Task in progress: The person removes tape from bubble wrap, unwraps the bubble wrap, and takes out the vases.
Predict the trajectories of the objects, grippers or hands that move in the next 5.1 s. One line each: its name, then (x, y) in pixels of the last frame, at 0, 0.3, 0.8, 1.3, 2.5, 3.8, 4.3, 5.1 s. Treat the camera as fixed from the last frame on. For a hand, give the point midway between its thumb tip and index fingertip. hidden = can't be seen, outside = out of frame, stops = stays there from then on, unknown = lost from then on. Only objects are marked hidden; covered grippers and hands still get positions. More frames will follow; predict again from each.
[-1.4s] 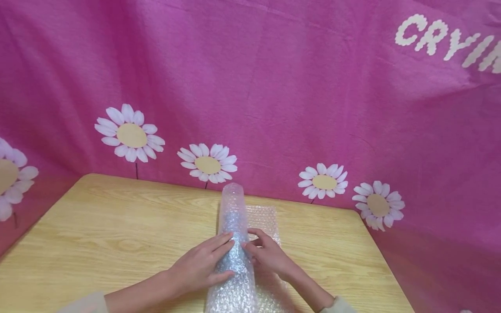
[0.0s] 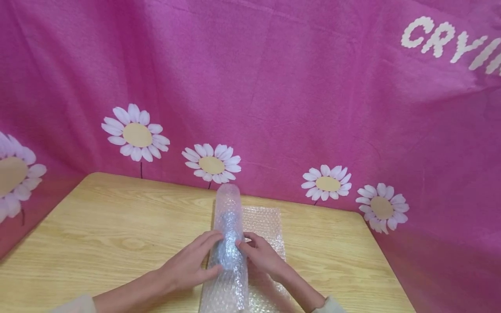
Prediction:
clear bubble wrap sheet: (234, 256) (234, 256) (233, 257) (229, 256) (228, 257) (223, 256) (221, 256) (219, 256)
light blue ceramic vase: (229, 247) (229, 247) (228, 246) (222, 245) (219, 244) (211, 244) (206, 244) (202, 243)
left hand: (229, 245) (234, 237) (233, 236) (222, 237) (221, 231) (210, 232) (203, 233) (205, 227)
right hand: (241, 235) (240, 235) (238, 234) (233, 230) (231, 233) (223, 235) (218, 235) (212, 233)

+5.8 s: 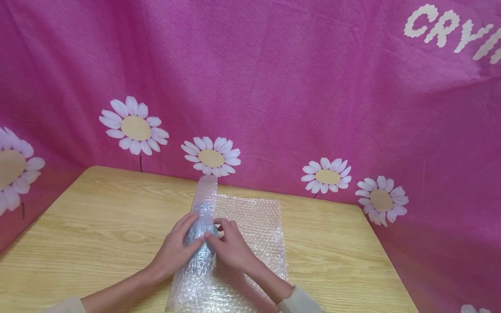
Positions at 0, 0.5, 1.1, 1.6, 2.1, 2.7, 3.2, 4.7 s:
left hand: (208, 220) (208, 221) (209, 221) (209, 221) (213, 221) (214, 221) (209, 220) (190, 218)
right hand: (214, 225) (227, 234) (239, 247) (245, 262) (245, 271) unknown

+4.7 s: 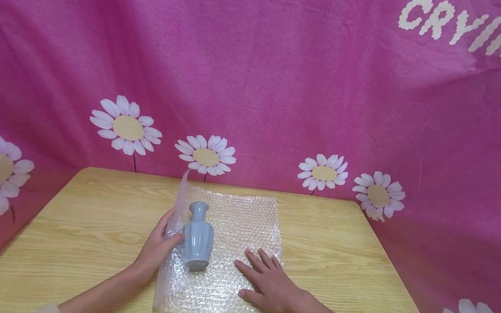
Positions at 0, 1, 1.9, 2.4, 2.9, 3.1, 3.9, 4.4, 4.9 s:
left hand: (185, 218) (174, 222) (173, 218) (171, 218) (170, 218) (169, 219) (164, 222) (167, 224) (173, 224)

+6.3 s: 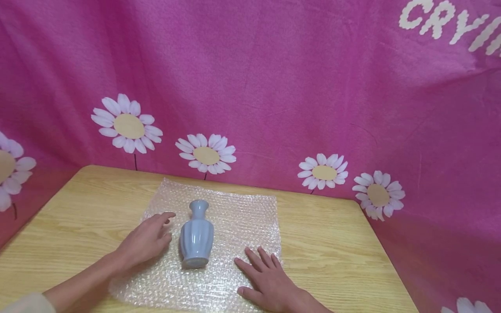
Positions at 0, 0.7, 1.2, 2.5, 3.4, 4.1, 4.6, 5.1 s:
left hand: (179, 220) (190, 214) (197, 214) (207, 220) (209, 225) (209, 226) (207, 227) (210, 231)

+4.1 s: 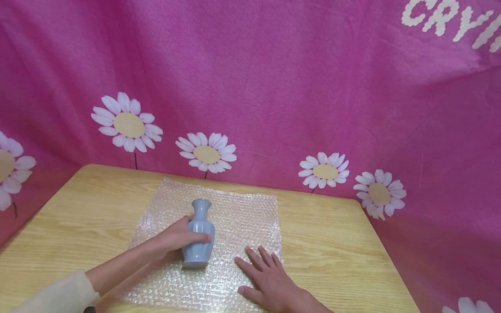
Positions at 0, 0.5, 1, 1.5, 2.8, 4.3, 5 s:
light blue ceramic vase: (199, 235) (198, 235) (200, 239) (201, 242) (200, 248) (187, 231) (177, 218)
left hand: (209, 225) (207, 226) (210, 230) (211, 233) (210, 239) (197, 222) (187, 210)

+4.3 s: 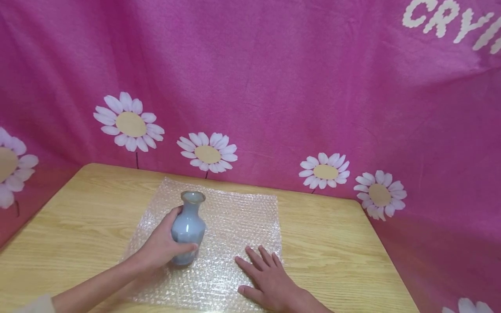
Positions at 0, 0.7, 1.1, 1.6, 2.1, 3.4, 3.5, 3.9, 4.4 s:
light blue ceramic vase: (188, 230) (178, 217) (171, 209) (160, 200) (151, 190) (149, 181) (148, 181) stops
left hand: (198, 221) (187, 209) (181, 201) (170, 193) (159, 185) (157, 177) stops

